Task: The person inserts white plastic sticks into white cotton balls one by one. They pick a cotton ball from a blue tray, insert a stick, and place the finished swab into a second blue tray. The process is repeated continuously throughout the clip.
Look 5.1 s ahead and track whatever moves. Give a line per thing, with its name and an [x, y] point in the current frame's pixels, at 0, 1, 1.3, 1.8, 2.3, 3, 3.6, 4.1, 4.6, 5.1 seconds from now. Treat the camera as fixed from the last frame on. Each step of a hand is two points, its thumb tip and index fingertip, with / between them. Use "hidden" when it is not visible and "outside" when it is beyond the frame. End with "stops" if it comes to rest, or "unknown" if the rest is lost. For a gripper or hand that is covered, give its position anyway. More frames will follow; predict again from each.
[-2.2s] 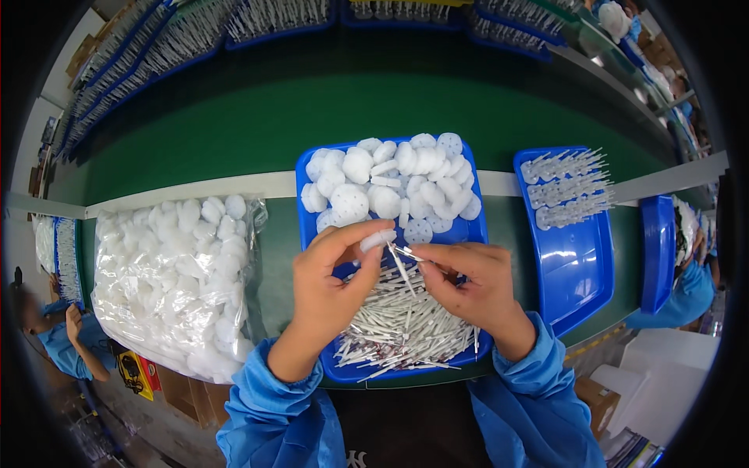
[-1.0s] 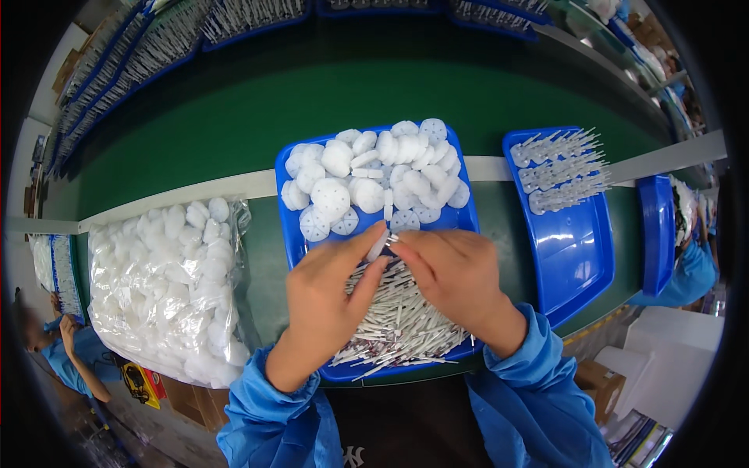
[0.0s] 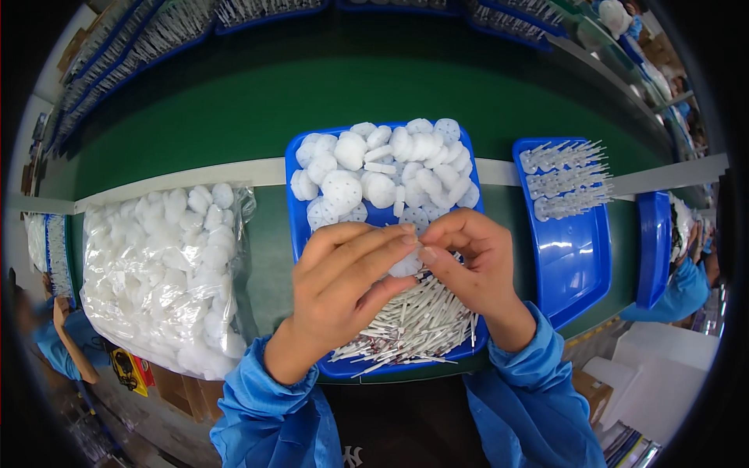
white perforated plastic disc: [405, 263] [358, 222] [378, 234] [369, 230] [377, 235] [388, 246] [400, 261] [406, 270] [359, 253] [371, 240]
white metal-tipped stick: hidden [406, 251] [399, 249] [400, 241] [399, 234] [406, 239] hidden hidden hidden hidden
white metal-tipped stick: hidden hidden hidden hidden hidden hidden hidden hidden [412, 258] [441, 247]
left hand: [408, 283]/[408, 240] [359, 233]/[364, 195] [370, 247]/[377, 218] [363, 244]/[367, 217] [375, 249]/[377, 223] [397, 268]/[381, 227] [394, 277]/[402, 240] [400, 284]/[411, 245] [373, 269]/[378, 232] [363, 251]/[381, 213]
right hand: [419, 260]/[423, 242] [414, 254]/[404, 242] [402, 257]/[397, 244] [404, 260]/[404, 243] [398, 247]/[407, 238] [408, 250]/[409, 227] [415, 268]/[411, 237] [418, 266]/[418, 243] [432, 266]/[424, 254] [428, 262]/[443, 243]

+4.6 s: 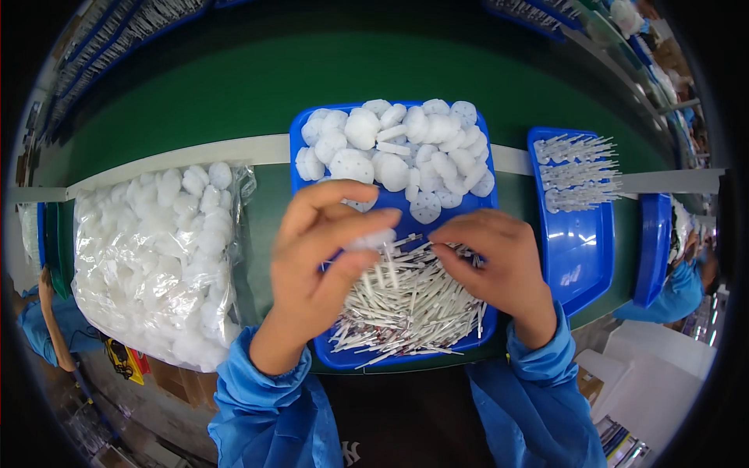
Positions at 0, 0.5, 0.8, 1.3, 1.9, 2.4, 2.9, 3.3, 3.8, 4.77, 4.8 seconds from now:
white perforated plastic disc: [370, 240] [380, 225] [378, 231] [382, 226] [389, 235] [403, 253] [410, 251] [418, 262] [372, 216] [386, 226] [387, 226]
white metal-tipped stick: [421, 245] [455, 235] [421, 246] [404, 227] [405, 228] hidden hidden hidden hidden hidden hidden
white metal-tipped stick: hidden hidden hidden hidden hidden hidden hidden hidden [436, 238] [418, 238] [419, 238]
left hand: [385, 258]/[391, 218] [372, 237]/[393, 197] [375, 245]/[385, 206] [378, 246]/[388, 206] [390, 259]/[390, 218] [404, 269]/[409, 228] [405, 268]/[413, 230] [415, 282]/[417, 244] [356, 240]/[383, 197] [371, 249]/[386, 211] [370, 249]/[388, 212]
right hand: [441, 253]/[435, 241] [441, 251]/[458, 232] [414, 254]/[417, 235] [407, 246]/[412, 230] [409, 243]/[417, 225] [415, 261]/[416, 227] [420, 268]/[422, 231] [446, 241]/[448, 235] [462, 251]/[449, 239] [413, 250]/[423, 236] [412, 250]/[423, 235]

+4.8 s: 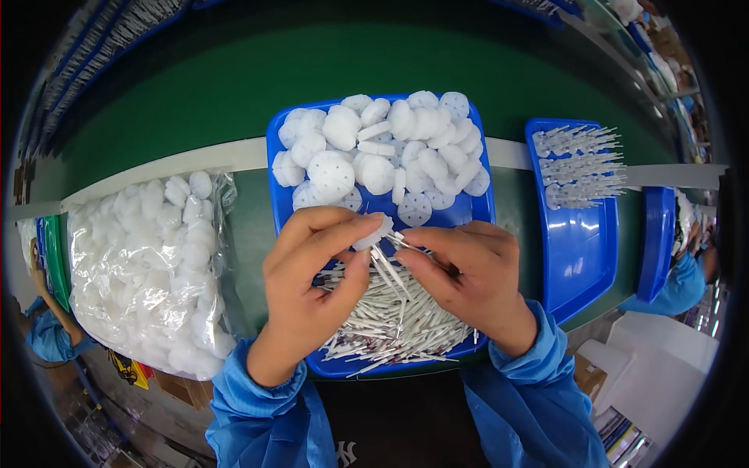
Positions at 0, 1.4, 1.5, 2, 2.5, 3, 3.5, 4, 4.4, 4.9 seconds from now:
white perforated plastic disc: [373, 233] [386, 265] [391, 267] [396, 273] [404, 245] [369, 241] [414, 256] [604, 204] stops
left hand: [357, 257]/[374, 219] [386, 278]/[395, 237] [388, 279]/[398, 239] [392, 284]/[402, 238] [388, 326]/[381, 279] [342, 254]/[357, 229] [327, 260]/[332, 230] [340, 279]/[333, 248] [361, 298]/[357, 262] [393, 234]/[415, 217]
right hand: [402, 257]/[413, 242] [392, 271]/[394, 234] [394, 274]/[397, 235] [406, 266]/[406, 241] [424, 259]/[427, 239] [396, 247]/[393, 235] [426, 269]/[435, 259] [594, 230]/[596, 230] [530, 273]/[536, 267] [448, 245]/[447, 240]

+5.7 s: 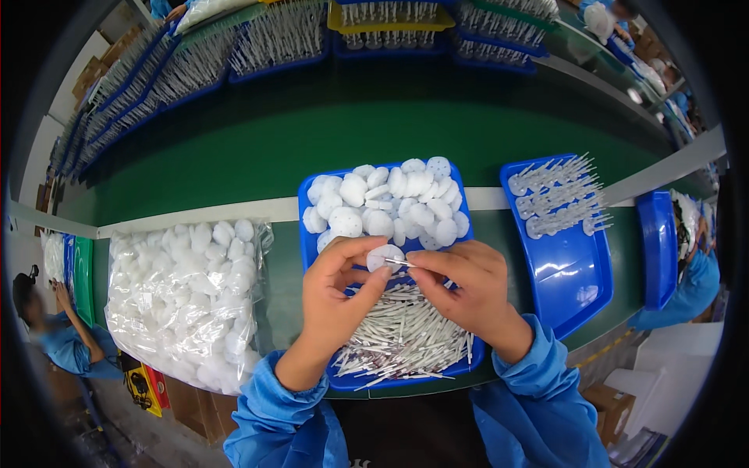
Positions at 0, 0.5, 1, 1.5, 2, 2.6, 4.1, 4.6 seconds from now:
white perforated plastic disc: [385, 260] [378, 257] [381, 267] [394, 276] [402, 289] [341, 255] [381, 273] [394, 286]
white metal-tipped stick: [404, 263] [400, 266] [398, 262] hidden hidden [366, 283] hidden hidden
left hand: [387, 272]/[382, 239] [374, 268]/[378, 242] [380, 284]/[382, 250] [382, 286]/[382, 286] [393, 298]/[387, 295] [346, 263]/[332, 242] [376, 286]/[380, 256] [381, 291]/[378, 287]
right hand: [414, 269]/[412, 256] [407, 279]/[403, 262] [402, 273]/[409, 262] [400, 290]/[399, 259] [407, 287]/[401, 267] [403, 287]/[388, 273] [398, 278]/[402, 266] [399, 287]/[394, 263]

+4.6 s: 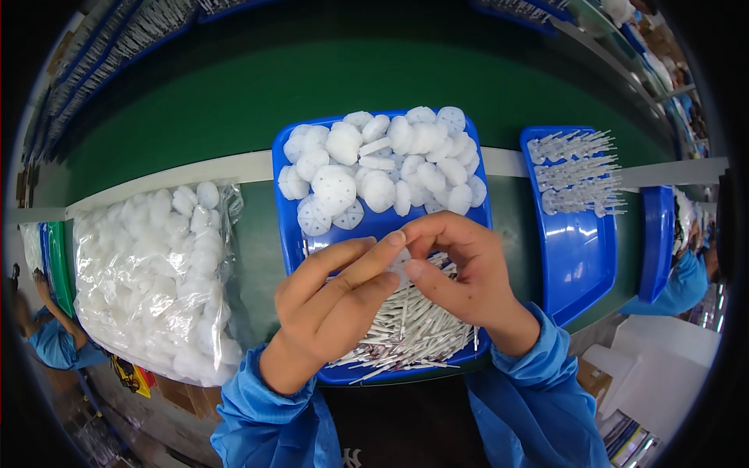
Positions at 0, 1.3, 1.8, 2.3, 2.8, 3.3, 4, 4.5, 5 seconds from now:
white perforated plastic disc: [399, 268] [349, 231] [362, 239] [378, 248] [383, 252] [392, 266] [398, 268] [398, 266] [319, 237]
white metal-tipped stick: hidden [379, 267] [396, 271] hidden hidden hidden hidden hidden hidden
white metal-tipped stick: hidden [428, 251] [408, 254] [401, 243] [420, 252] hidden hidden hidden hidden
left hand: [381, 271]/[380, 271] [349, 239]/[341, 213] [364, 254]/[363, 220] [374, 258]/[384, 225] [393, 274]/[381, 226] [394, 281]/[396, 243] [396, 285]/[402, 247] [402, 288]/[401, 242] [307, 243]/[317, 201]
right hand: [404, 267]/[398, 238] [434, 280]/[429, 269] [411, 264]/[407, 243] [399, 257]/[406, 244] [400, 262]/[405, 241] [406, 275]/[401, 237] [414, 282]/[411, 250] [428, 263]/[422, 246] [371, 267]/[363, 257]

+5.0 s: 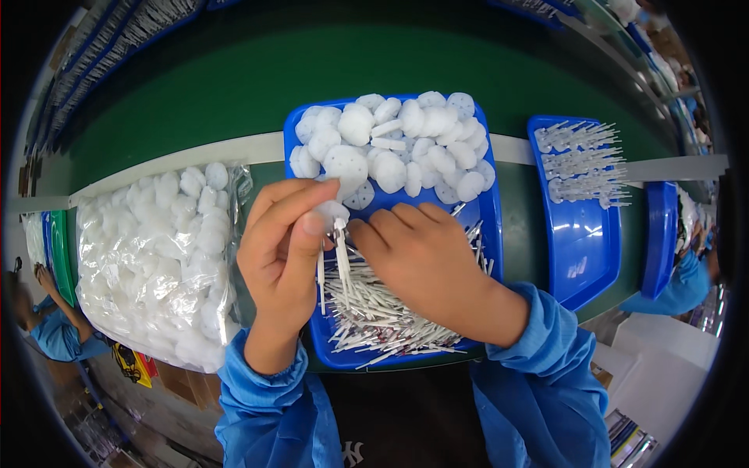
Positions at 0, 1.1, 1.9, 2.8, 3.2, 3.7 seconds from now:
white perforated plastic disc: [330, 215] [381, 222] [391, 236] [413, 247] [408, 251] [235, 202]
left hand: [317, 221]/[329, 179] [373, 240]/[385, 203] [389, 262]/[386, 219] [401, 269]/[409, 233] [402, 270]/[408, 234] [212, 228]/[229, 168]
right hand: [380, 251]/[372, 240] [411, 244]/[415, 227] [413, 247]/[416, 223] [409, 261]/[412, 227] [420, 261]/[419, 226] [392, 246]/[392, 245]

